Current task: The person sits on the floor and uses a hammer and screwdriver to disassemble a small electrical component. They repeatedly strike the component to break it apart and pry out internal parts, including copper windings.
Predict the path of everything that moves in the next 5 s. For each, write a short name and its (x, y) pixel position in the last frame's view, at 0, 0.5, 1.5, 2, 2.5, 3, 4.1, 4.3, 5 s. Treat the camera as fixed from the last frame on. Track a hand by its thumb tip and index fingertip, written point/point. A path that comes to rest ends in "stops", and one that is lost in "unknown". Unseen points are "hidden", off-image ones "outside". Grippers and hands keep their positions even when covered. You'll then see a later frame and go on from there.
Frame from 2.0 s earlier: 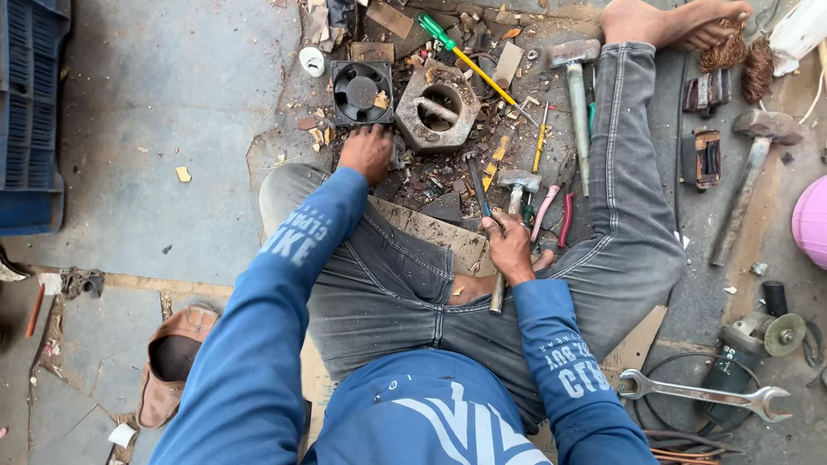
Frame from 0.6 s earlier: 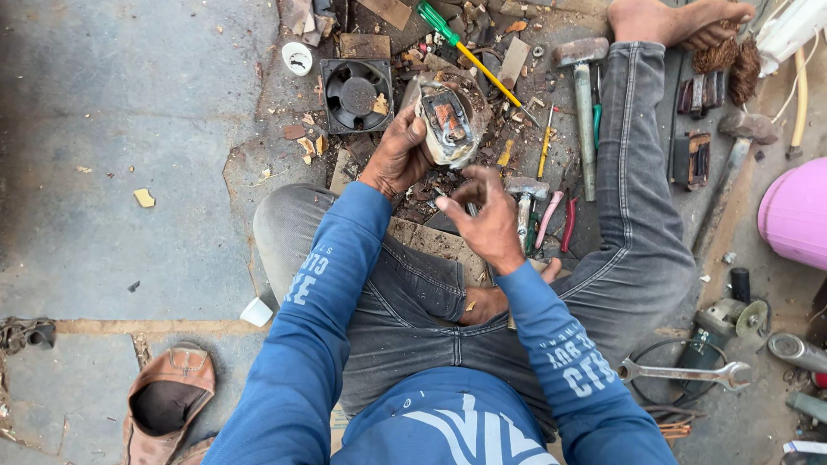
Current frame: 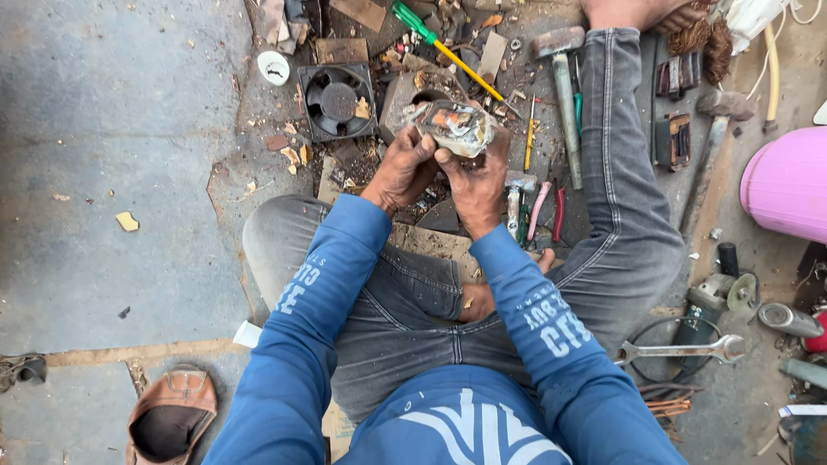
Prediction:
small white-cased electrical component with copper winding: (456, 127) (508, 125) (486, 137) (506, 125) (513, 113) (531, 97) (580, 98) (469, 135) (487, 137)
left hand: (429, 136)/(450, 114) (421, 117)/(442, 108) (377, 98)/(392, 101) (368, 90)/(377, 98) (358, 83)/(369, 91) (353, 83)/(363, 93) (350, 86)/(361, 94) (350, 88)/(360, 93) (344, 81)/(354, 94)
right hand: (434, 157)/(471, 118) (506, 117)/(498, 116) (482, 163)/(509, 119) (497, 151)/(526, 118) (507, 144)/(538, 106) (512, 132)/(554, 98) (555, 129)/(616, 99) (469, 148)/(504, 111) (488, 156)/(517, 119)

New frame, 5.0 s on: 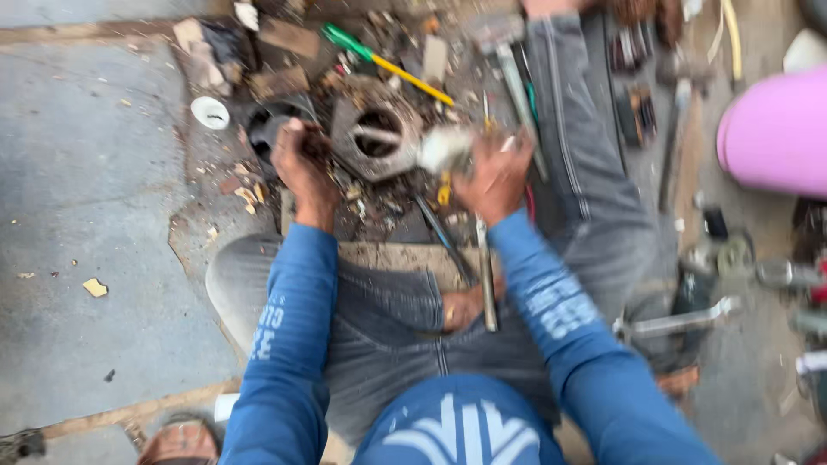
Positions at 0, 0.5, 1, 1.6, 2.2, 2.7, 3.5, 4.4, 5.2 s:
small white-cased electrical component with copper winding: (446, 150) (436, 148) (433, 165) (436, 167) (406, 158) (371, 141) (350, 143) (342, 143) (342, 144)
long screwdriver with dark green handle and yellow shaft: (479, 157) (479, 157) (479, 157) (479, 157) (479, 157) (492, 171) (458, 199) (370, 251) (369, 250)
left hand: (293, 120)/(306, 131) (301, 123)/(310, 131) (422, 181)/(419, 148) (436, 189)/(420, 153) (396, 155)/(407, 128) (334, 126)/(378, 117) (302, 122)/(355, 111) (295, 123)/(345, 116) (297, 138)/(349, 121)
right hand: (450, 168)/(471, 128) (426, 177)/(456, 146) (444, 188)/(432, 179) (470, 159)/(426, 161) (453, 174)/(442, 169) (497, 211)/(509, 209) (494, 244)/(513, 227) (452, 282)/(450, 253) (450, 279)/(447, 250)

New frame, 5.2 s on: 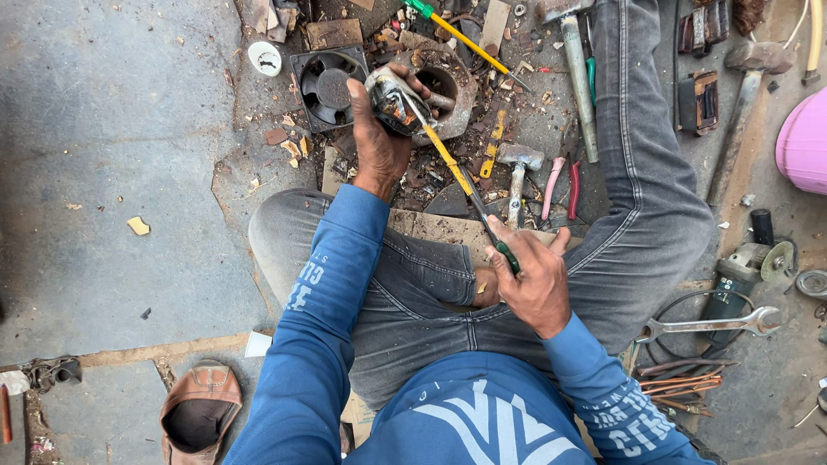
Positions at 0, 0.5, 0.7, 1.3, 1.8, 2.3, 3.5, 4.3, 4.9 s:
small white-cased electrical component with copper winding: (395, 101) (388, 104) (388, 104) (379, 114) (380, 115) (388, 118) (387, 124) (395, 125) (375, 115)
long screwdriver with dark green handle and yellow shaft: (464, 185) (459, 195) (463, 191) (449, 213) (452, 222) (493, 210) (449, 239) (470, 221) (454, 216)
left hand: (352, 88)/(403, 77) (360, 96)/(390, 80) (363, 95)/(393, 81) (337, 100)/(385, 89) (353, 108)/(389, 96) (360, 108)/(402, 100) (349, 107)/(392, 101) (372, 112)/(400, 104) (339, 96)/(379, 87)
right hand: (490, 250)/(492, 219) (487, 262)/(488, 227) (489, 259)/(488, 221) (486, 274)/(469, 238) (492, 263)/(466, 238) (555, 249)/(511, 226) (468, 299)/(464, 255) (508, 278)/(484, 235) (478, 275)/(467, 230)

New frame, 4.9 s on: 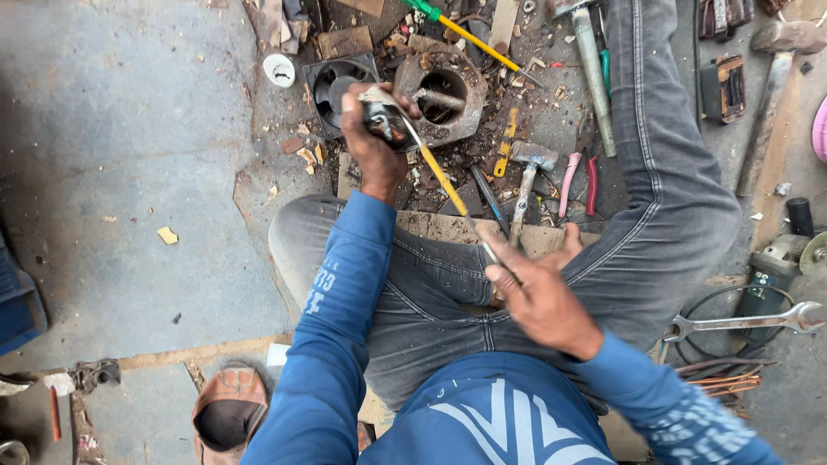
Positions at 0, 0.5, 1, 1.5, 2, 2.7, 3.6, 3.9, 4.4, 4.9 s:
small white-cased electrical component with copper winding: (384, 116) (386, 123) (405, 130) (389, 114) (406, 101) (435, 120) (497, 120) (537, 79) (502, 100) (494, 108)
long screwdriver with dark green handle and yellow shaft: (464, 213) (461, 226) (517, 218) (481, 226) (502, 192) stops
left hand: (348, 99)/(387, 89) (355, 115)/(383, 99) (383, 125)/(408, 108) (346, 89)/(387, 81) (363, 85)/(398, 67) (425, 102)/(426, 81) (469, 140)/(465, 95) (442, 111)/(442, 90) (427, 103)/(433, 93) (425, 100)/(432, 95)
right hand: (490, 271)/(479, 226) (482, 284)/(471, 242) (563, 257)/(535, 226) (506, 281)/(498, 236) (498, 226)/(513, 224) (460, 193)/(494, 151) (487, 132)/(502, 105) (521, 103)/(559, 66) (503, 122)/(508, 109) (500, 145)/(523, 94)

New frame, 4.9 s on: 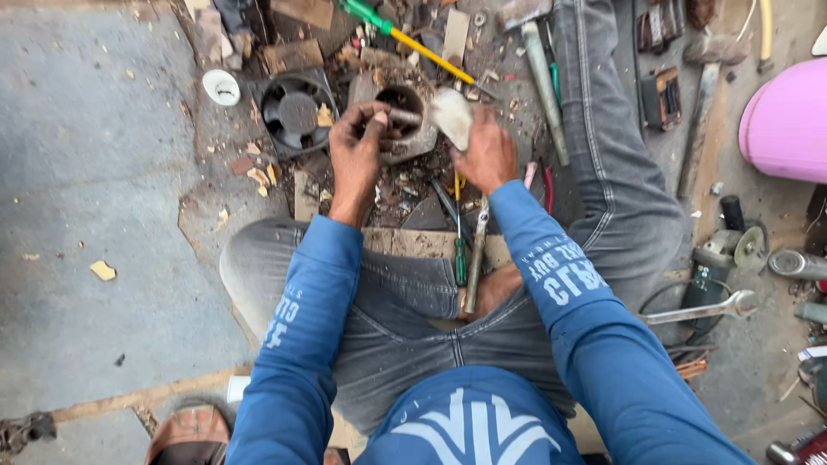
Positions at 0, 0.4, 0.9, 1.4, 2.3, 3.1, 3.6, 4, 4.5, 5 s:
small white-cased electrical component with copper winding: (451, 119) (453, 117) (459, 117) (482, 91) (479, 84) (466, 132) (431, 139) (428, 136) (423, 137) (387, 130)
left hand: (381, 115)/(388, 110) (379, 117)/(387, 112) (378, 116)/(384, 112) (376, 118)/(384, 113) (372, 115)/(377, 113) (433, 148)/(423, 99) (412, 137)/(421, 115) (408, 129)/(422, 113) (400, 126)/(417, 107) (349, 107)/(396, 100)
right hand: (459, 156)/(479, 105) (462, 145)/(480, 93) (461, 143)/(484, 95) (477, 119)/(508, 73) (466, 117)/(499, 82) (500, 133)/(455, 142) (470, 143)/(445, 135) (464, 149)/(447, 133) (453, 164)/(444, 133) (476, 181)/(472, 186)

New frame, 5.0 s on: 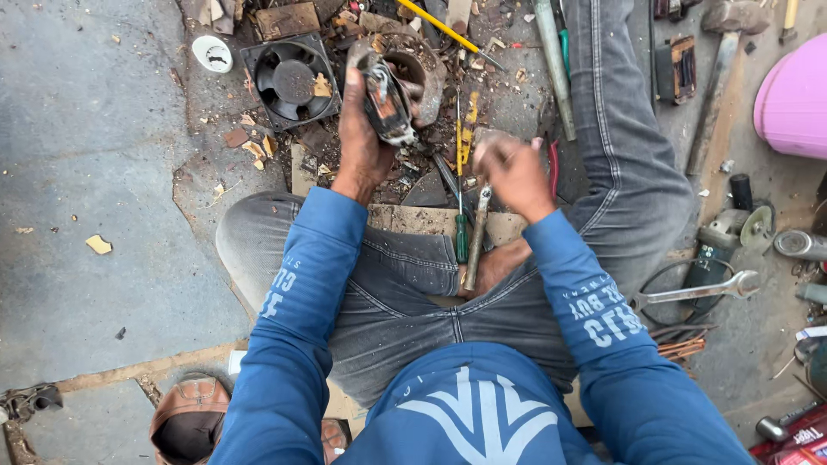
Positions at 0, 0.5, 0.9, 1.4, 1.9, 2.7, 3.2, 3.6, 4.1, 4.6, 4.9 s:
small white-cased electrical component with copper winding: (385, 99) (374, 95) (375, 94) (377, 102) (378, 115) (399, 148) (366, 132) (367, 137) (369, 137) (378, 148) (372, 137)
long screwdriver with dark green handle and yellow shaft: (460, 178) (461, 174) (478, 200) (464, 219) (460, 223) (501, 242) (513, 243) (487, 233) (458, 227) (507, 221) (486, 224)
left hand: (345, 74)/(395, 68) (325, 67)/(389, 58) (322, 67)/(387, 64) (333, 73)/(392, 67) (338, 84)/(395, 84) (381, 109)/(414, 123) (331, 98)/(372, 107) (315, 107)/(374, 116) (334, 111)/(379, 114) (351, 123)/(395, 129) (341, 102)/(384, 114)
right hand: (478, 155)/(474, 161) (459, 209)/(476, 188) (508, 246)/(509, 216) (526, 266)/(519, 244) (537, 265)/(505, 228) (560, 299)/(521, 250) (551, 298)/(526, 242) (512, 288)/(498, 247) (484, 285)/(472, 238) (563, 263)/(529, 229) (503, 282)/(491, 236)

